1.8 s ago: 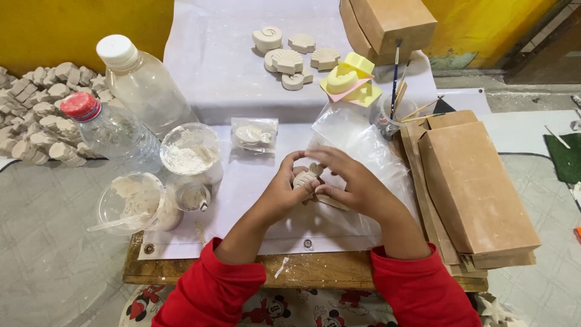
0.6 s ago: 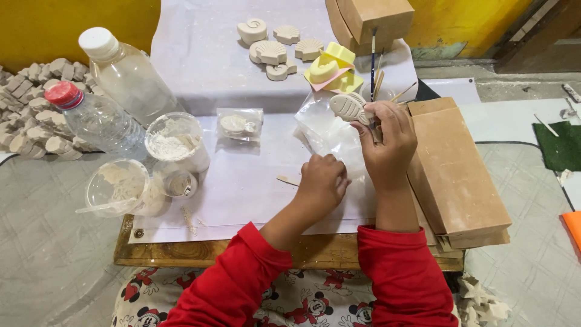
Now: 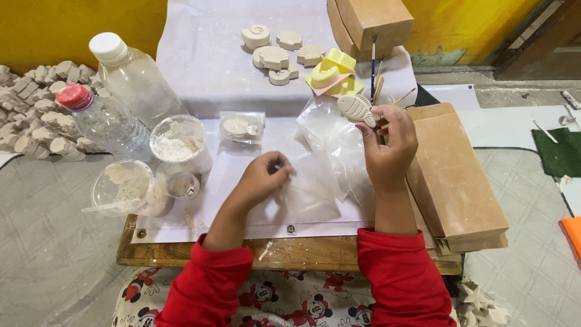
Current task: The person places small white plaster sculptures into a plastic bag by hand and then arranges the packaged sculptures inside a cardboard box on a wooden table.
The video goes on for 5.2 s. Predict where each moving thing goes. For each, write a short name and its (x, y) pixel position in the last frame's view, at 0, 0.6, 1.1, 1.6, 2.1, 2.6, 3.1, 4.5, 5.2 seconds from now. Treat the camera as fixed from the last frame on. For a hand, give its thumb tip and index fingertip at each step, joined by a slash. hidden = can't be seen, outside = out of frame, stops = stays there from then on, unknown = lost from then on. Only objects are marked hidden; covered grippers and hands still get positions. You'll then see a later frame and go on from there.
white plaster fish sculpture: (357, 109) (360, 108) (357, 109) (364, 111) (308, 168) (318, 148) (304, 152) (303, 148) (297, 149)
small clear plastic bag: (325, 129) (325, 129) (324, 128) (302, 128) (286, 149) (293, 156) (299, 173) (295, 178) (289, 180)
small clear plastic bag: (309, 186) (326, 188) (327, 198) stops
left hand: (291, 169)/(291, 168) (327, 165)/(324, 163) (303, 124)/(300, 124) (276, 127)/(269, 122) (268, 133)/(261, 130) (275, 154)/(268, 135) (291, 147)/(292, 152) (288, 146)/(295, 138) (284, 143)/(286, 142)
right hand: (357, 118)/(375, 109) (361, 117)/(377, 106) (358, 119)/(374, 108) (376, 122)/(373, 110) (317, 173)/(315, 156) (327, 149)/(320, 141) (313, 155)/(311, 143) (307, 155)/(310, 139) (305, 151)/(304, 151)

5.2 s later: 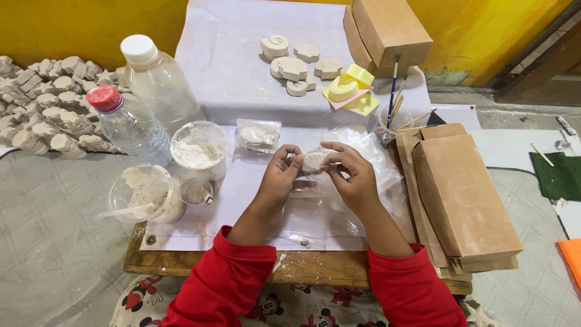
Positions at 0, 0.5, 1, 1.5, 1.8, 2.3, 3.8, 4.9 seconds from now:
small clear plastic bag: (310, 194) (309, 199) (309, 200) (308, 206) (307, 210) (317, 212) (322, 204) (316, 201)
left hand: (300, 155)/(302, 154) (305, 156)/(305, 158) (290, 150)/(293, 152) (295, 151)/(298, 155) (301, 154)/(303, 159) (311, 161)/(308, 159) (311, 160)/(314, 155) (308, 158)/(312, 154)
right hand: (324, 164)/(323, 165) (328, 156)/(329, 162) (327, 164)/(329, 151) (331, 163)/(331, 162) (335, 162)/(333, 167) (336, 155)/(335, 163) stops

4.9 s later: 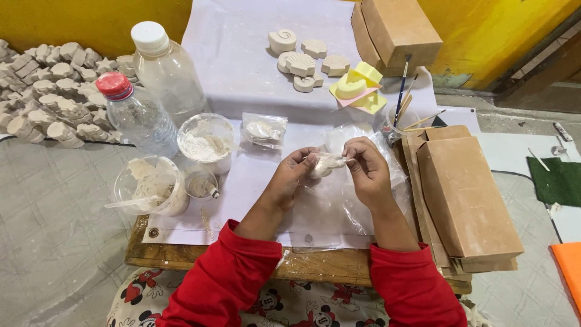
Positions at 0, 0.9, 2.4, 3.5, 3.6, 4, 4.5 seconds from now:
white plaster fish sculpture: (325, 164) (325, 160) (334, 162) (332, 167) (332, 166) (325, 167) (316, 173)
left hand: (315, 155)/(318, 151) (314, 153)/(312, 155) (332, 172)/(330, 168) (318, 161)/(330, 168) (321, 163)/(331, 167) (318, 160)/(326, 160) (309, 149)/(323, 155)
right hand: (348, 153)/(348, 162) (338, 160)/(339, 149) (348, 154)/(343, 151) (354, 164)/(353, 167) (355, 160)/(355, 166) (332, 179)/(340, 165) (323, 173)/(328, 165)

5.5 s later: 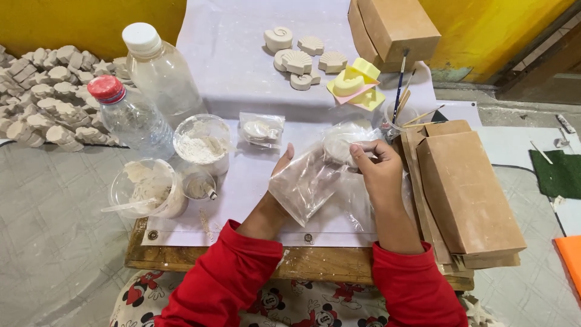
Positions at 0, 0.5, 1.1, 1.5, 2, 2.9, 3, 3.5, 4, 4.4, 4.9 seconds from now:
white plaster fish sculpture: (340, 149) (326, 155) (304, 147) (308, 145) (310, 159) (316, 150) (319, 152) (315, 154) (318, 168) (319, 159) (322, 161)
small clear plastic bag: (318, 174) (315, 182) (303, 169) (308, 159) (311, 168) (319, 150) (322, 150) (327, 150) (331, 166) stops
left hand: (294, 139)/(333, 151) (284, 142)/(327, 137) (263, 138)/(305, 123) (286, 137)/(310, 125) (297, 144)/(307, 138) (282, 144)/(300, 130) (311, 158)/(311, 133) (325, 164)/(313, 146) (323, 171)/(326, 157) (310, 161)/(316, 140) (310, 162)/(320, 141)
right hand: (350, 145)/(354, 151) (340, 137)/(345, 143) (314, 114)/(320, 117) (313, 106)/(322, 109) (320, 151)/(323, 145) (341, 125)/(349, 129) (341, 124)/(348, 125) (371, 141)/(361, 146) (355, 168)/(344, 166) (338, 167)/(335, 147) (336, 172)/(336, 157)

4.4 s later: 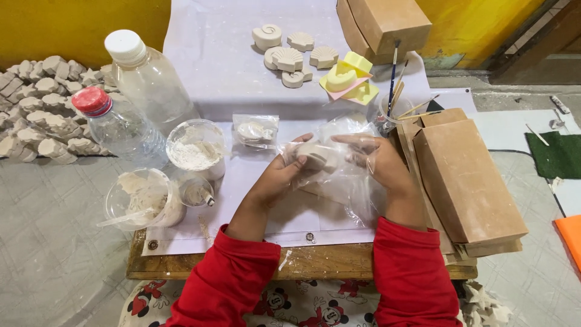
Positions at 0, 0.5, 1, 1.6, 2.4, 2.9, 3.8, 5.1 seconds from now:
white plaster fish sculpture: (317, 156) (320, 158) (324, 152) (313, 150) (304, 152) (312, 152) (308, 157) (322, 166)
small clear plastic bag: (330, 160) (328, 161) (331, 156) (317, 153) (310, 149) (323, 146) (317, 126) (336, 137)
left hand: (308, 159)/(312, 137) (308, 160)/(317, 138) (300, 157)/(311, 142) (317, 156)/(310, 142) (306, 149)/(299, 140) (308, 150)/(304, 140) (319, 157)/(315, 149) (322, 161)/(315, 141)
right hand: (336, 163)/(332, 143) (334, 168)/(333, 153) (340, 158)/(336, 149) (327, 147)/(331, 151) (320, 165)/(319, 158) (348, 142)/(338, 143) (329, 137)/(345, 107) (331, 150)/(337, 151)

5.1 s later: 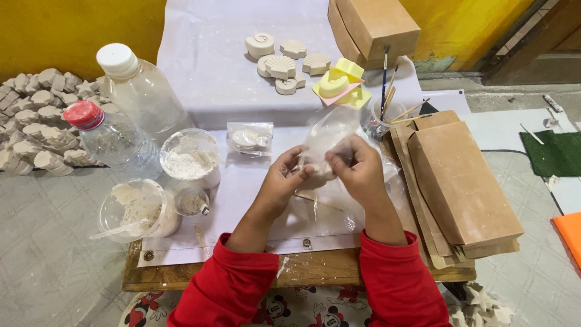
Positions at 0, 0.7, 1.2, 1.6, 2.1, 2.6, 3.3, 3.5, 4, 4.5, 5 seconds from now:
white plaster fish sculpture: (315, 173) (311, 153) (310, 150) (310, 149) (312, 149) (307, 151) (297, 160) stops
small clear plastic bag: (328, 144) (334, 152) (333, 157) (328, 149) (327, 151) (330, 154) (324, 145) (325, 143) (332, 152) (326, 157) (320, 160)
left hand: (315, 168)/(308, 148) (298, 153)/(296, 158) (308, 161)/(304, 163) (303, 158)/(301, 160) (307, 159)/(299, 158) (318, 166)/(309, 168) (305, 157)/(302, 153) (311, 165)/(299, 157) (317, 174)/(293, 151) (318, 173)/(302, 158) (292, 149)/(293, 158)
right hand: (322, 156)/(329, 157) (309, 155)/(322, 149) (326, 153)/(339, 149) (315, 150)/(329, 145) (310, 167)/(327, 157) (312, 159)/(323, 145) (332, 149)/(333, 152) (328, 151)/(328, 154) (404, 136)/(374, 134) (344, 169)/(328, 167) (324, 170)/(317, 156)

